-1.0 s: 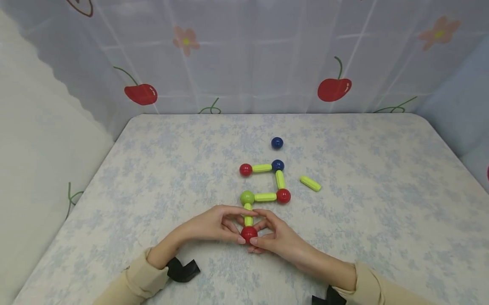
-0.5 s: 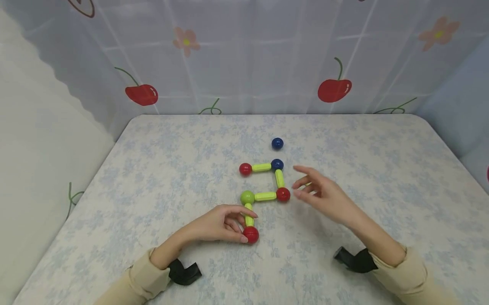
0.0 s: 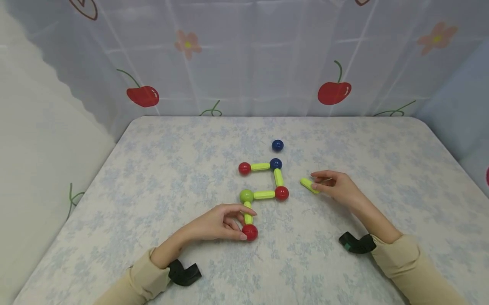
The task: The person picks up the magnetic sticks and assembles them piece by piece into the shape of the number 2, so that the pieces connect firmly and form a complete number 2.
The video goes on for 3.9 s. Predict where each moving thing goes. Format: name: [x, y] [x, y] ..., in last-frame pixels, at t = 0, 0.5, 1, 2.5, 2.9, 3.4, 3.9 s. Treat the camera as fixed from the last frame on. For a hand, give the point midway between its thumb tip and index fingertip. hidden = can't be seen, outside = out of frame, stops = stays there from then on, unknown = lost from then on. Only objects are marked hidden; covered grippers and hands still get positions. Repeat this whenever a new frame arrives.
lime green magnetic stick: [309, 186] [309, 183] [292, 190] [267, 223] [267, 222] stops
right hand: [313, 180] [313, 183] [295, 191] [272, 224] [272, 223] [291, 184] [286, 142]

